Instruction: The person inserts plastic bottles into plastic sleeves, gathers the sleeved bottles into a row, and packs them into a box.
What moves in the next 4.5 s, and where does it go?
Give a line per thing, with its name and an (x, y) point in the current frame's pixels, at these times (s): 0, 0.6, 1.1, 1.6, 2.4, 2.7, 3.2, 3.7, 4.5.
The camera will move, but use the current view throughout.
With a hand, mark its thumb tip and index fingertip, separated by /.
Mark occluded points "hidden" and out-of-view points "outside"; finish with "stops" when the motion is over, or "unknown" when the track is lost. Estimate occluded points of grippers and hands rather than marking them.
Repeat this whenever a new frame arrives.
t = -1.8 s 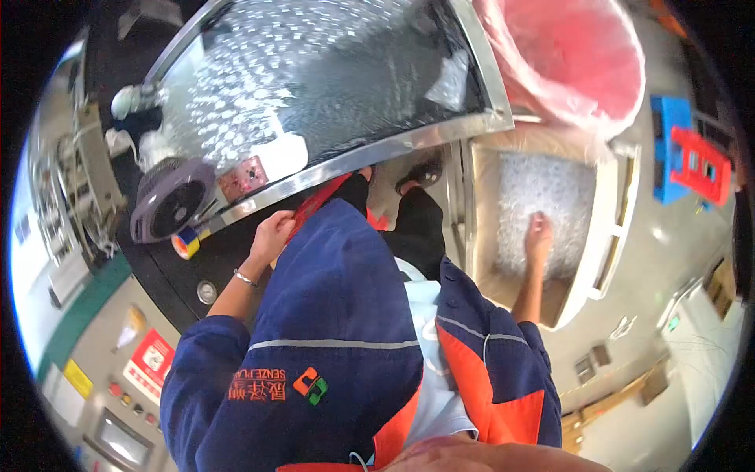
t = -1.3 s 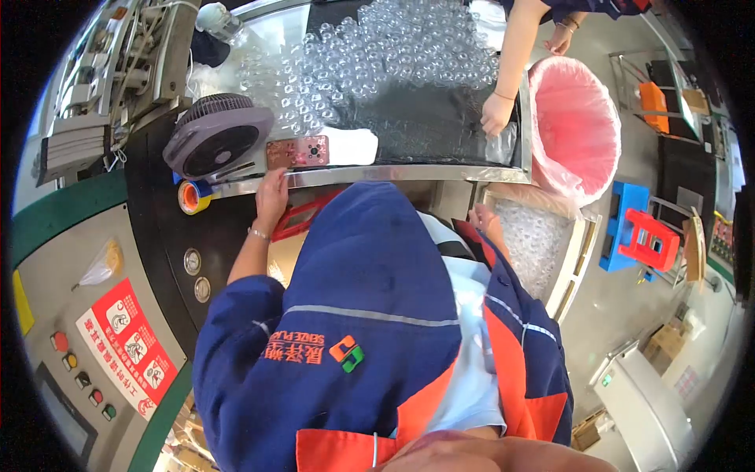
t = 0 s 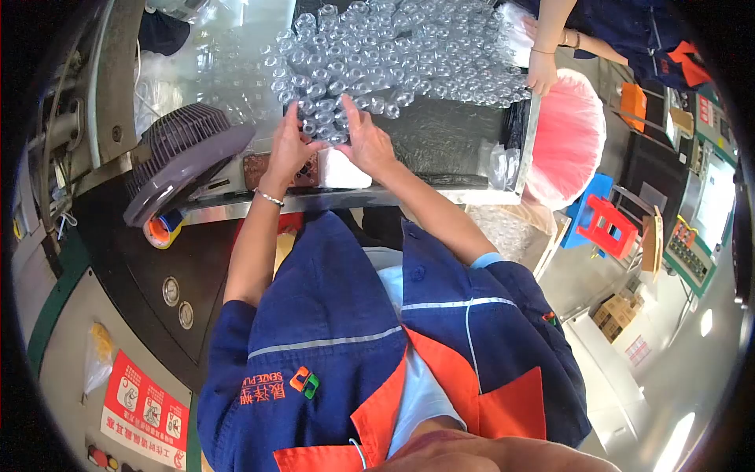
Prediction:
bunch of clear plastic bottles: (323, 118) (381, 114) (387, 114) (382, 110) stops
clear plastic bottle: hidden hidden (423, 128) (428, 150) (426, 164) (421, 163) (394, 180) (370, 182) (364, 185)
left hand: (324, 144)/(295, 102) (371, 136)/(349, 95) (268, 158)/(262, 141) (274, 147)/(272, 139) (347, 128)/(335, 113) (356, 176)/(348, 168) (354, 170)/(354, 172) (344, 174)/(345, 171) (343, 177)/(342, 179)
right hand: (340, 149)/(348, 97) (409, 134)/(415, 94) (410, 138)/(421, 102) (427, 160)/(437, 147) (424, 180)/(431, 153) (419, 178)/(426, 154) (393, 178)/(394, 171) (375, 174)/(360, 171) (368, 176)/(355, 174)

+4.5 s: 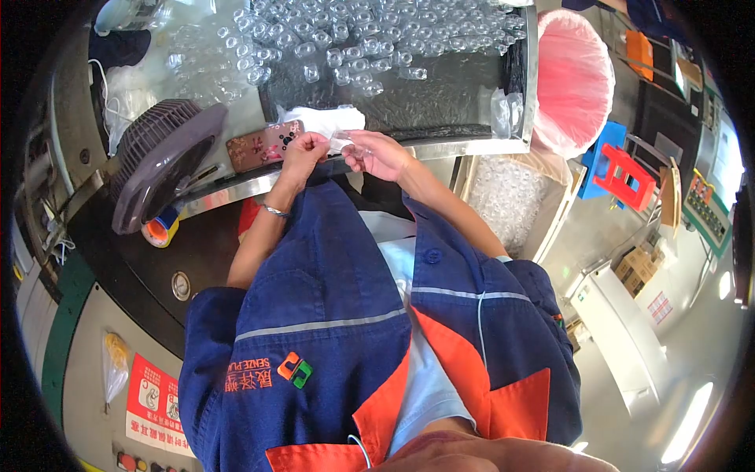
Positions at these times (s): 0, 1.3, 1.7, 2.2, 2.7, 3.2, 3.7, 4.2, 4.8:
clear plastic bottle: (350, 147) (470, 110) stops
clear plastic bottle: (413, 73) (420, 83) (369, 145) (360, 143) (448, 108) stops
clear plastic bottle: hidden (372, 89) (372, 89) (372, 89) (372, 89) (378, 97) (361, 117) (378, 120) (375, 121)
clear plastic sleeve: (339, 145) (470, 110) stops
clear plastic sleeve: hidden (342, 127) (349, 139) (356, 138) (446, 106) (452, 112) stops
left hand: (329, 143)/(328, 144) (344, 131)/(341, 130) (340, 137)/(343, 135) (359, 153)/(360, 154) (352, 130)/(345, 123) (340, 138)/(336, 126) (298, 143)/(307, 105) (326, 127)/(314, 117) (346, 129)/(336, 128)
right hand: (352, 137)/(340, 137) (416, 88)/(426, 73) (366, 141)/(358, 135) (352, 133)/(346, 130) (439, 114)/(449, 96) (375, 111)/(385, 96) (364, 108)/(359, 117) (387, 118)/(386, 121) (383, 117)/(378, 113)

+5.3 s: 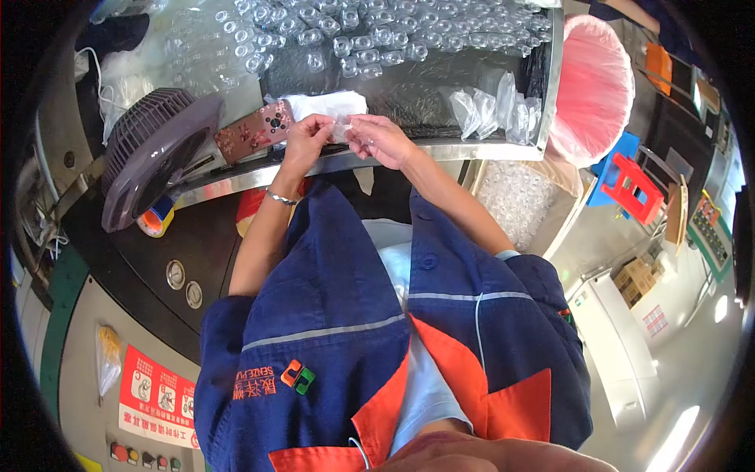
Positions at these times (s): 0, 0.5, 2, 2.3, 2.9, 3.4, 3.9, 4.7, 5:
clear plastic bottle: (356, 133) (363, 137) (449, 113) (449, 113) (449, 113) hidden hidden hidden hidden
clear plastic bottle: hidden hidden (344, 144) (360, 142) (432, 104) (452, 114) (452, 114) (452, 114) hidden
clear plastic bottle: hidden hidden (390, 58) (390, 58) (390, 58) (395, 63) (373, 147) (375, 130) (420, 98)
clear plastic sleeve: (341, 129) (357, 131) (449, 113) (449, 113) (449, 113) hidden hidden hidden hidden
clear plastic sleeve: hidden hidden (332, 139) (340, 139) (429, 100) (452, 114) (452, 114) (452, 114) hidden
clear plastic sleeve: hidden hidden hidden hidden hidden (339, 123) (358, 140) (370, 126) (417, 95)
left hand: (332, 125)/(335, 125) (372, 156)/(373, 152) (330, 132)/(336, 129) (326, 132)/(328, 135) (362, 130)/(361, 118) (340, 126)/(336, 124) (356, 136)/(358, 136) (392, 159)/(393, 156) (347, 126)/(343, 118)
right hand: (352, 120)/(342, 123) (359, 121)/(349, 119) (350, 139)/(340, 132) (356, 127)/(349, 127) (413, 115)/(413, 102) (398, 80)/(399, 60) (377, 138)/(363, 130) (379, 125)/(369, 111) (414, 118)/(415, 99)

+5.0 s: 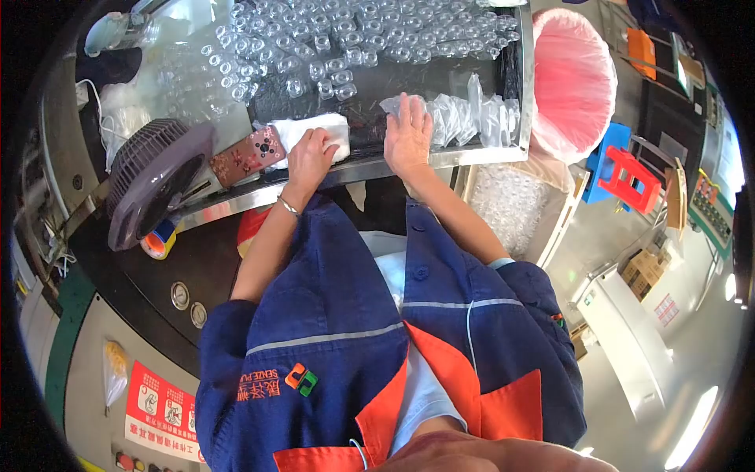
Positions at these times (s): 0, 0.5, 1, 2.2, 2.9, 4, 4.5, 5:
clear plastic bottle: (346, 91) (354, 95) (337, 152) hidden (388, 123) hidden hidden hidden
clear plastic bottle: hidden hidden (342, 78) (354, 86) (343, 152) hidden (363, 122) (363, 122)
clear plastic bottle: hidden hidden (325, 89) (325, 89) (325, 89) (333, 94) (329, 154) (338, 121)
clear plastic sleeve: (395, 110) (409, 118) (409, 118) hidden hidden hidden hidden hidden
clear plastic sleeve: hidden (323, 144) (323, 148) hidden (388, 123) hidden hidden hidden
clear plastic sleeve: hidden hidden hidden (321, 145) (330, 147) hidden (363, 122) (363, 122)
clear plastic sleeve: hidden hidden hidden hidden hidden (320, 146) (314, 149) (334, 118)
left hand: (330, 145)/(325, 138) (321, 145)/(321, 144) (315, 144)/(317, 146) (318, 145)/(315, 146) (320, 151)/(322, 154) (320, 146)/(318, 146) (306, 147)/(307, 149) (318, 148)/(319, 139)
right hand: (392, 132)/(391, 113) (358, 108)/(360, 91) (336, 142)/(325, 142) (357, 97)/(361, 76) (341, 146)/(333, 142) (338, 103)/(346, 86) (328, 146)/(318, 142) (329, 143)/(331, 117)

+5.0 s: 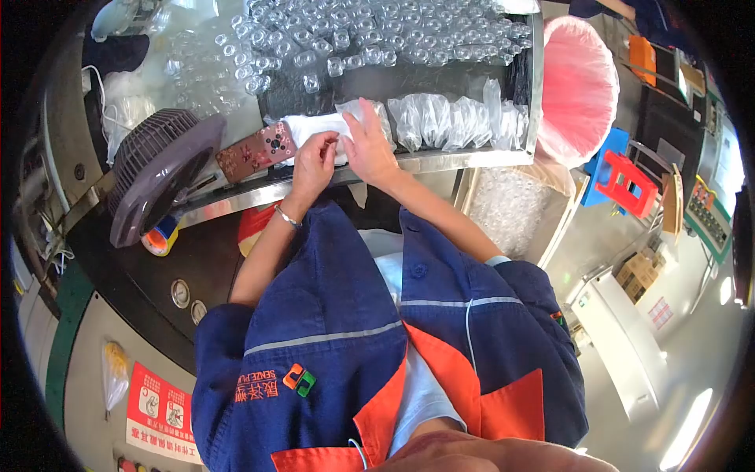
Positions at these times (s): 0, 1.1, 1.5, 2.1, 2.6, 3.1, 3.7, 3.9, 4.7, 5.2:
clear plastic bottle: (355, 119) (376, 120) (383, 120) hidden hidden hidden hidden hidden hidden hidden
clear plastic bottle: (311, 84) (359, 122) (348, 155) (359, 145) (374, 117) hidden hidden hidden hidden hidden
clear plastic bottle: hidden hidden hidden (353, 62) (353, 62) (350, 55) (354, 129) (335, 154) (338, 154) (370, 123)
clear plastic sleeve: (352, 116) (375, 119) (383, 120) hidden hidden hidden hidden hidden hidden hidden
clear plastic sleeve: hidden (331, 140) (334, 149) (354, 141) (373, 115) hidden hidden hidden hidden hidden
clear plastic sleeve: hidden hidden hidden hidden hidden (336, 142) (331, 144) (324, 150) (330, 152) (369, 119)
left hand: (332, 145)/(334, 137) (328, 138)/(329, 141) (322, 142)/(322, 143) (369, 169)/(371, 163) (340, 144)/(337, 136) (333, 141)/(332, 140) (326, 140)/(328, 140) (322, 146)/(324, 143) (368, 176)/(364, 174) (338, 139)/(320, 131)
right hand: (344, 141)/(348, 114) (354, 126)/(354, 104) (350, 149)/(337, 144) (365, 138)/(357, 128) (363, 137)/(364, 119) (336, 76)/(331, 60) (340, 132)/(340, 112) (337, 145)/(326, 145) (348, 143)/(332, 138) (373, 136)/(387, 114)

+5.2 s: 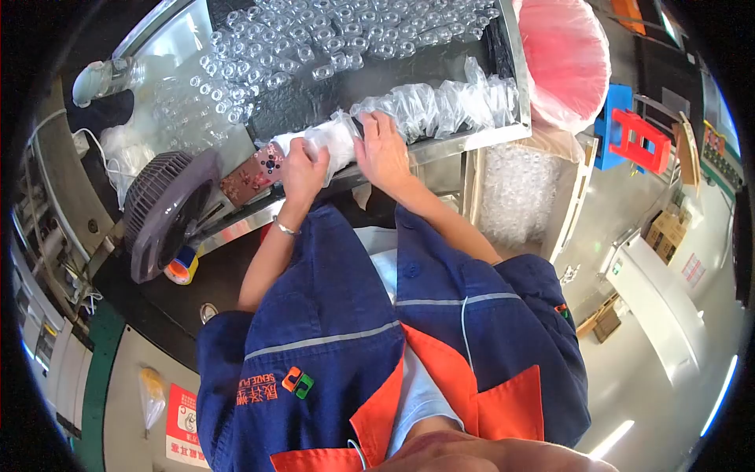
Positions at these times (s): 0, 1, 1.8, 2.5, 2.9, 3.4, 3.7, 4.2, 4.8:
row of sleeved bottles: (419, 111) (397, 116) (406, 118) (399, 122) (400, 126) (394, 126) (394, 124) (402, 122) (416, 118)
left hand: (325, 149)/(306, 145) (345, 136)/(330, 122) (356, 138)/(343, 119) (354, 140)/(344, 119) (359, 142)/(347, 122) (358, 142)/(345, 122) (357, 141)/(342, 122) (356, 146)/(341, 123) (372, 134)/(356, 109)
right hand: (354, 140)/(364, 116) (359, 145)/(367, 139) (420, 107)/(424, 100) (425, 111)/(429, 102) (387, 114)/(386, 106) (390, 114)/(392, 104) (391, 111)/(395, 105) (363, 133)/(363, 123) (439, 119)/(442, 114)

